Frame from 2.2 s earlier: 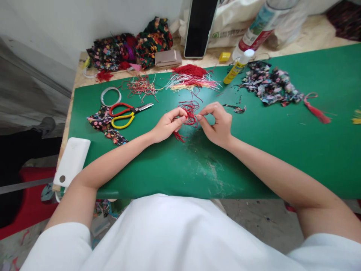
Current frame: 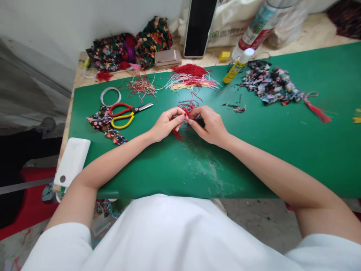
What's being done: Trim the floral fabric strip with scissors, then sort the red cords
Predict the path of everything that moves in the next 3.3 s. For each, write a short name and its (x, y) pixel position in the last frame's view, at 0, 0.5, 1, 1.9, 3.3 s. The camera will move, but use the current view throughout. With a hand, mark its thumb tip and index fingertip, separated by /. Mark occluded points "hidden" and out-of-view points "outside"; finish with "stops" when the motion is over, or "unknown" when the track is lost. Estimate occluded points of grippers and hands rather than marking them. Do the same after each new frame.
right hand: (188, 120)/(189, 120) (191, 118)/(193, 122) (191, 117)/(194, 121) (185, 129)/(186, 130) (189, 126)/(187, 128)

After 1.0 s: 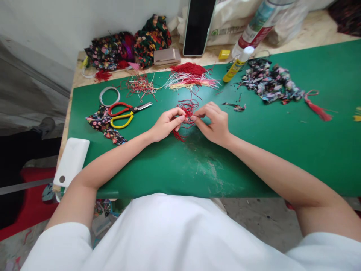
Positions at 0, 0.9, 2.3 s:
right hand: (190, 116)/(194, 120) (184, 128)/(186, 130) (188, 125)/(187, 127)

